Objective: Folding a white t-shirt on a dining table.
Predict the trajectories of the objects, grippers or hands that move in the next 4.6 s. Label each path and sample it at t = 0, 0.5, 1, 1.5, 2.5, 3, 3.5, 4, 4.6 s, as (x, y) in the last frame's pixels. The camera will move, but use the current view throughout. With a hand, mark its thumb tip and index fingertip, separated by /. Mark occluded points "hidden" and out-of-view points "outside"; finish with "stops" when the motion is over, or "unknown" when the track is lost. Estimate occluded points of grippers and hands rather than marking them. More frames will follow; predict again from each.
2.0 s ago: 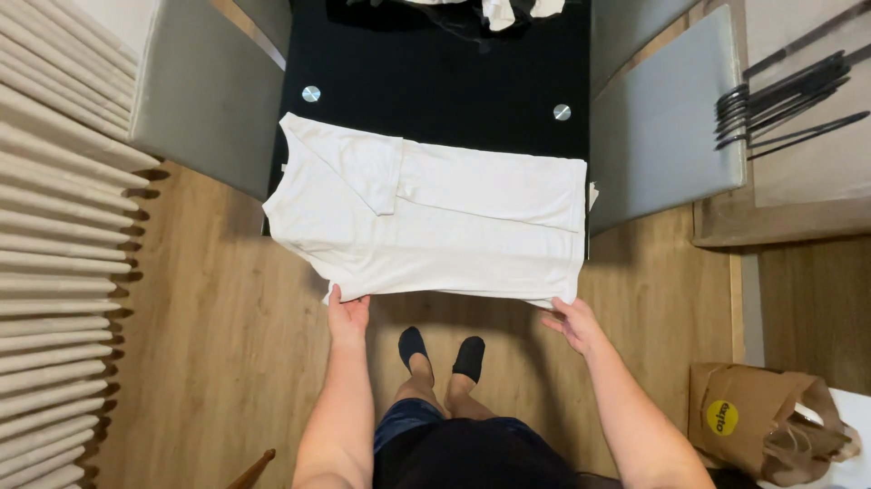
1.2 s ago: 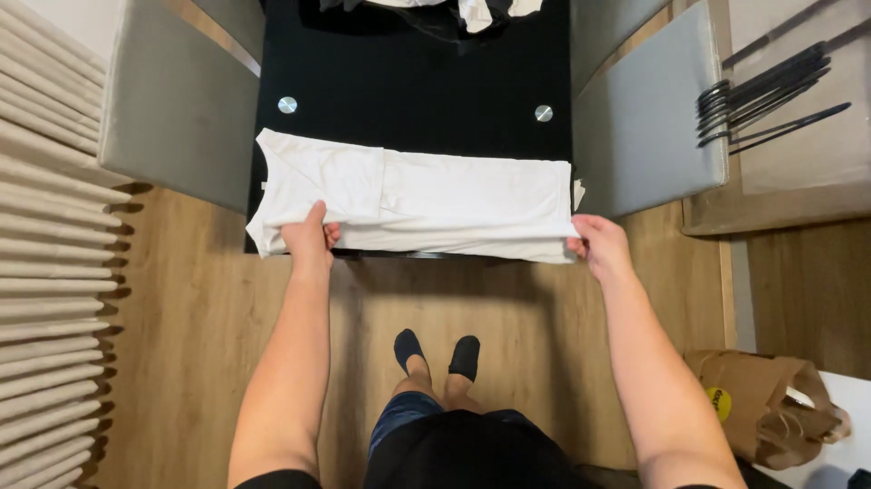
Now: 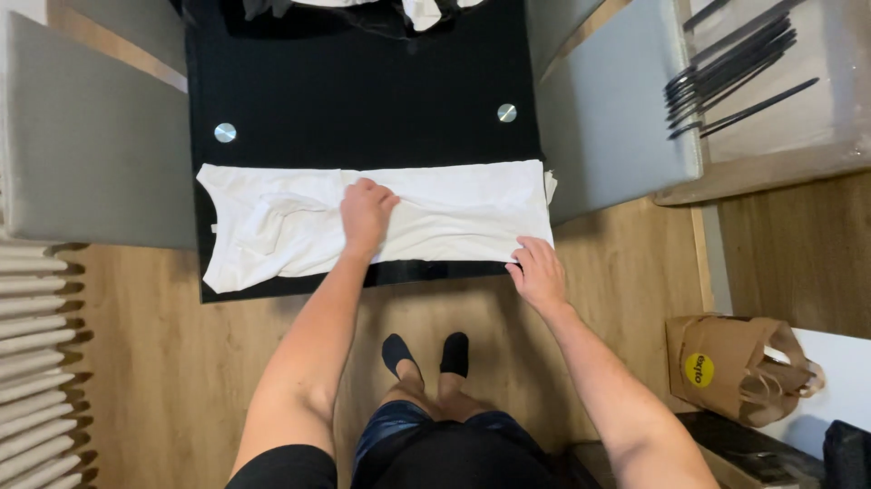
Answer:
white t-shirt: (381, 217) (378, 217) (384, 219) (400, 213) (400, 210) (378, 207) (379, 206) (374, 204) (371, 205)
left hand: (397, 202)/(392, 201) (426, 216)/(422, 214) (422, 201)/(415, 200) (472, 198)/(467, 189) (343, 232)/(332, 221) (252, 279)/(225, 263) (245, 275)/(228, 260) (248, 263)/(235, 257) (283, 262)/(264, 245)
right hand: (510, 265)/(518, 256) (529, 198)/(530, 185) (538, 178)/(542, 176) (550, 221)/(563, 217) (456, 212)/(458, 198) (268, 220)/(255, 198) (301, 168)/(307, 166) (304, 177)/(307, 154) (318, 183)/(313, 152)

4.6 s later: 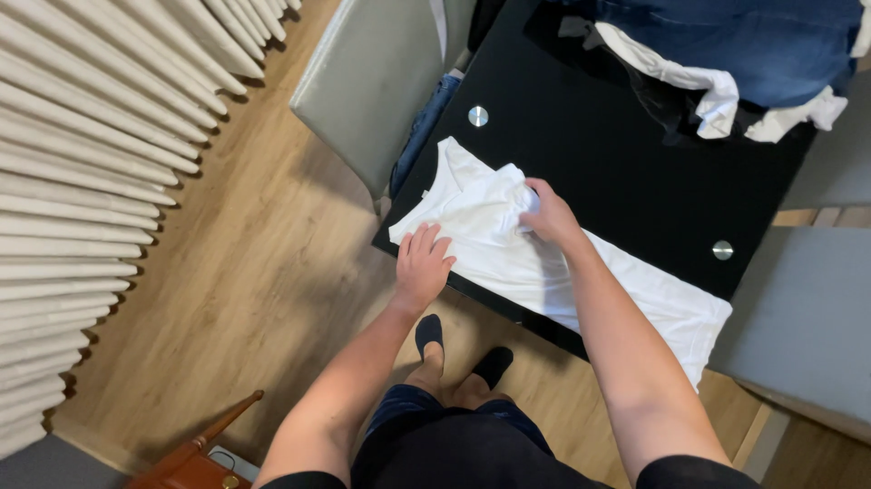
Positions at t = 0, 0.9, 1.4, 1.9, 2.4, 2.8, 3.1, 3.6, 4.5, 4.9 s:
white t-shirt: (561, 265) (548, 278) (557, 289) (569, 303) (572, 309) (567, 302) (563, 298) (549, 289) (570, 298) (567, 298)
left hand: (455, 262)/(452, 239) (457, 278)/(447, 243) (493, 310)/(494, 299) (521, 333)/(522, 320) (547, 361)/(549, 350) (552, 309)/(558, 297) (549, 282)/(554, 267) (566, 292)/(564, 287) (587, 341)/(603, 318) (583, 357)/(604, 314)
right hand: (520, 211)/(532, 181) (549, 262)/(556, 258) (591, 361)/(601, 353) (627, 396)/(635, 391) (666, 419)/(674, 423) (667, 424)/(675, 418) (675, 405)/(681, 408) (707, 337)/(710, 333) (658, 404)/(671, 397) (680, 415)/(689, 415)

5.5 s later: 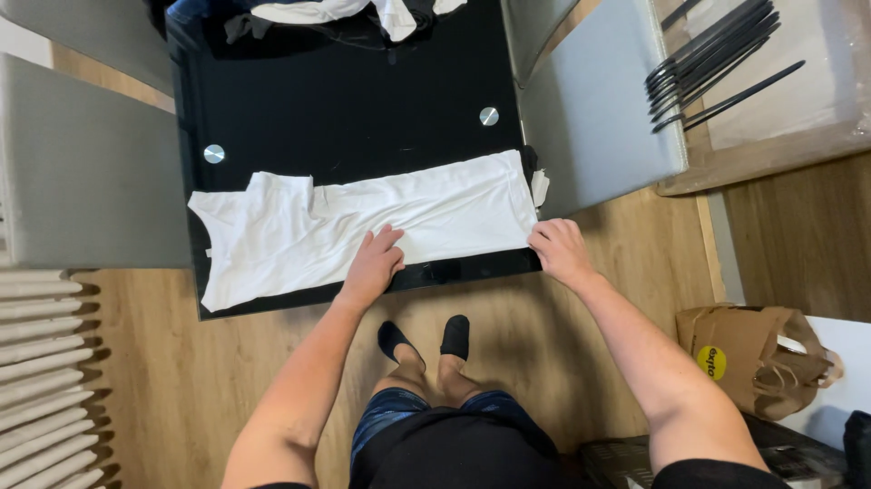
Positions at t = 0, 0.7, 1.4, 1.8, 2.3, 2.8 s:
white t-shirt: (367, 228) (374, 226) (369, 221) (371, 220) (371, 213) (375, 211)
left hand: (403, 268)/(398, 260) (435, 244)/(428, 237) (494, 239)/(497, 197) (494, 239)/(497, 195) (515, 206)/(517, 180) (517, 209)/(521, 170)
right hand: (534, 246)/(532, 242) (531, 242)/(534, 240) (531, 197)/(539, 200) (526, 164)/(533, 170) (524, 222)/(540, 223) (532, 216)/(541, 203)

